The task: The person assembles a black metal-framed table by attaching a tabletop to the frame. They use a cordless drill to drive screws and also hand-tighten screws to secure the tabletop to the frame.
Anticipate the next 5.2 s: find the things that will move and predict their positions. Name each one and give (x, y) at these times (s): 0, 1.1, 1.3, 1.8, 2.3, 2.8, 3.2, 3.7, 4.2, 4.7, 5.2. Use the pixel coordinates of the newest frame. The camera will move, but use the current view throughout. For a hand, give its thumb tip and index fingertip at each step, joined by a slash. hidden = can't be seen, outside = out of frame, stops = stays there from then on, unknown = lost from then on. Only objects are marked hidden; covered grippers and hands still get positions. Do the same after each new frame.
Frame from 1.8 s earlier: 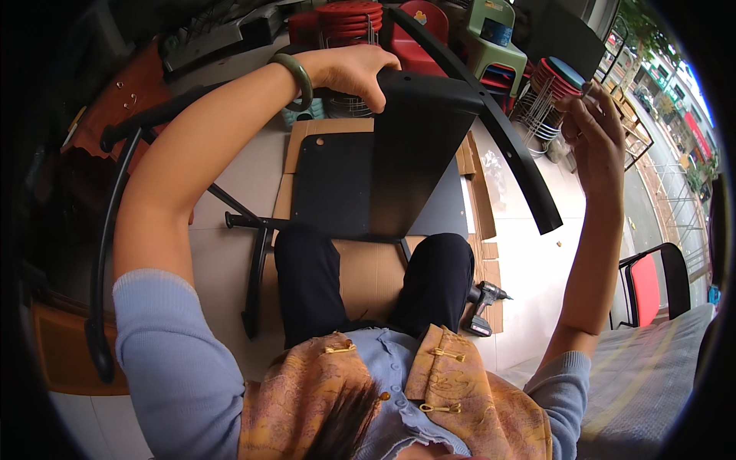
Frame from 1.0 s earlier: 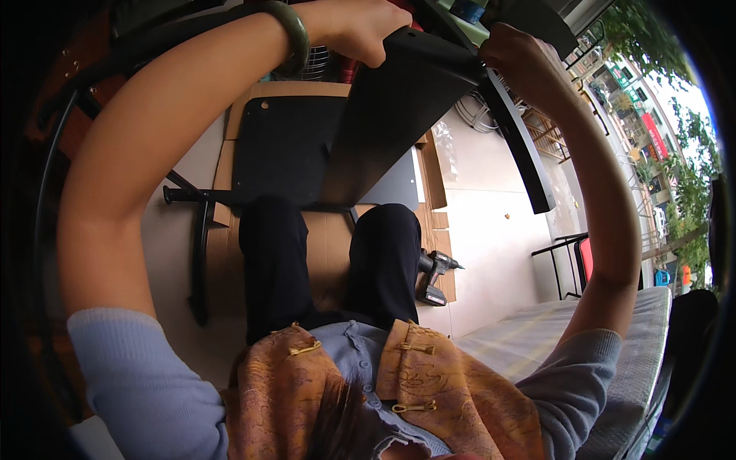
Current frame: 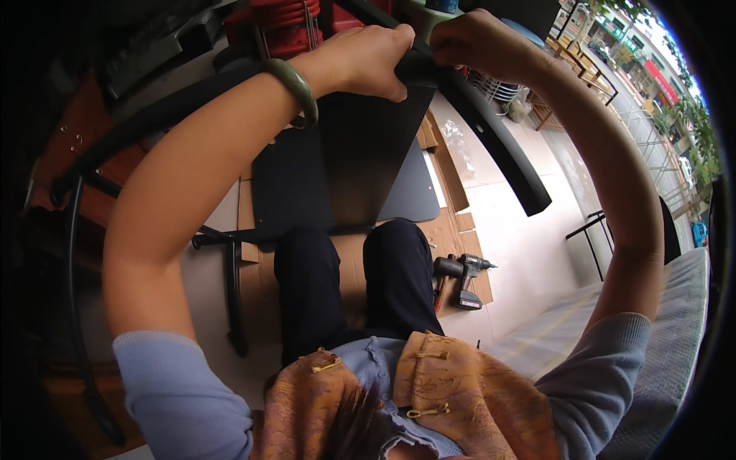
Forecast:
black metal table frame with panel: (377, 124) (377, 126) (384, 126) (419, 119) (411, 99) (403, 95) (399, 89) (396, 95) (402, 117) (401, 121) (405, 103)
silver screw: hidden hidden hidden (425, 55) (415, 46) (409, 39) (411, 34) (402, 32) (411, 39) (413, 43) (432, 43)
left hand: (398, 89)/(401, 47) (397, 88)/(401, 49) (404, 87)/(408, 42) (428, 63)/(427, 52) (420, 50)/(412, 49) (414, 41)/(404, 40) (405, 39)/(412, 36) (407, 36)/(400, 33) (415, 41)/(412, 38) (426, 38)/(409, 36) (450, 46)/(418, 37)
right hand: (437, 57)/(439, 54) (441, 52)/(443, 48) (440, 48)/(444, 44) (479, 38)/(457, 44) (419, 94)/(418, 79) (409, 90)/(422, 67) (404, 86)/(419, 58) (406, 87)/(423, 55) (411, 92)/(423, 54) (410, 95)/(422, 57) (405, 96)/(394, 77)

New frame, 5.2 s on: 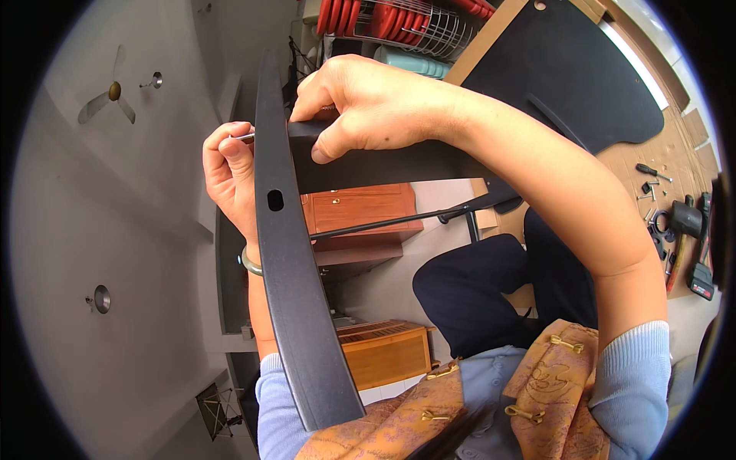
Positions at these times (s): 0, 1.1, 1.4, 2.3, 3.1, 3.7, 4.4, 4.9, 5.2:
black metal table frame with panel: (328, 172) (323, 174) (297, 151) (302, 151) (303, 129) (304, 132) (289, 141) (298, 137) (301, 135)
silver screw: (243, 137) (245, 141) (239, 150) (237, 153) (243, 151) (243, 155) (235, 153) (238, 142) (240, 143)
left hand: (228, 146)/(248, 128) (237, 147)/(240, 118) (232, 165)/(235, 141) (226, 170)/(231, 151) (239, 159)/(237, 147) (241, 164)/(235, 156) (227, 158)/(231, 150) (232, 153)/(237, 136) (238, 149)/(238, 134)
right hand: (329, 154)/(315, 136) (331, 150)/(308, 131) (330, 153)/(307, 122) (347, 166)/(301, 133) (348, 143)/(282, 109) (345, 148)/(282, 109) (317, 160)/(317, 122) (307, 164)/(302, 128) (312, 157)/(302, 127)

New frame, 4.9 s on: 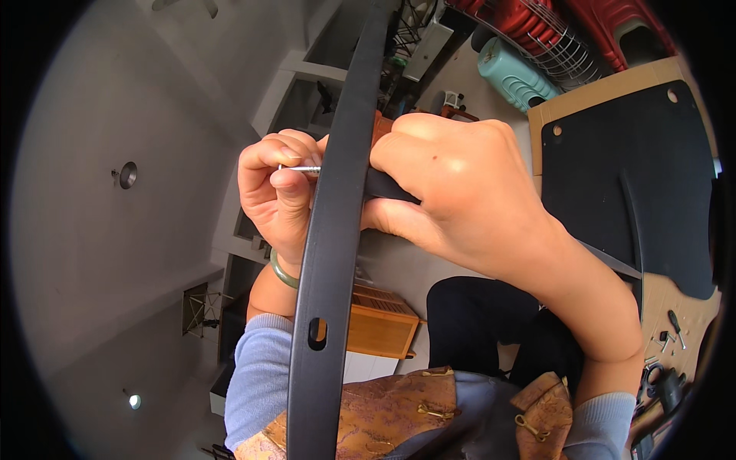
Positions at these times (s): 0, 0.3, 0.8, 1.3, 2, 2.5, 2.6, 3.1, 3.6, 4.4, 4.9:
black metal table frame with panel: (379, 186) (384, 186) (385, 193) (383, 197) (388, 203) (387, 201) (388, 201) (390, 201) (390, 202) (395, 201) (423, 263)
silver screw: (299, 169) (301, 169) (306, 174) (304, 176) (310, 183) (308, 179) (309, 180) (314, 182) (318, 177) (322, 165) (333, 171)
left hand: (287, 191)/(300, 153) (295, 186)/(303, 148) (299, 181)/(302, 158) (301, 184)/(301, 162) (308, 183)/(298, 170) (304, 184)/(299, 166) (307, 186)/(298, 170) (308, 183)/(296, 174) (310, 174)/(300, 168) (314, 162)/(307, 143) (324, 160)/(310, 147)
right hand: (378, 212)/(388, 169) (387, 208)/(389, 169) (405, 209)/(368, 150) (421, 211)/(355, 149) (417, 214)/(352, 153) (417, 216)/(356, 155) (420, 218)/(354, 154) (413, 215)/(364, 154) (421, 215)/(371, 164) (424, 208)/(376, 151) (419, 218)/(375, 157)

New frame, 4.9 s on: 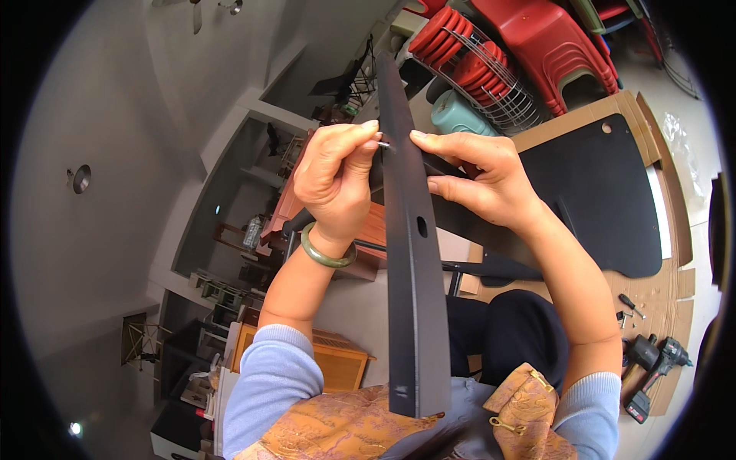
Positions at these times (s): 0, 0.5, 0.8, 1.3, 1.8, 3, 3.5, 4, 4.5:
black metal table frame with panel: (443, 213) (419, 211) (413, 214) (415, 215) (413, 224) (496, 202) (393, 213) (392, 201) (384, 207)
silver screw: hidden hidden hidden hidden hidden hidden (339, 114) (362, 168) hidden
left hand: (374, 136)/(372, 122) (385, 143)/(383, 129) (387, 141)/(385, 127) (387, 147)/(387, 129) (379, 139)/(387, 120) (338, 174)/(325, 167) (372, 195)/(388, 181) (381, 188)/(390, 181) (381, 185)/(387, 175)
right hand: (435, 185)/(418, 136) (438, 191)/(427, 137) (444, 188)/(437, 133) (454, 177)/(444, 131) (438, 178)/(460, 131) (523, 183)/(544, 148) (310, 135)/(307, 102) (353, 157)/(350, 161) (352, 174)/(345, 171)

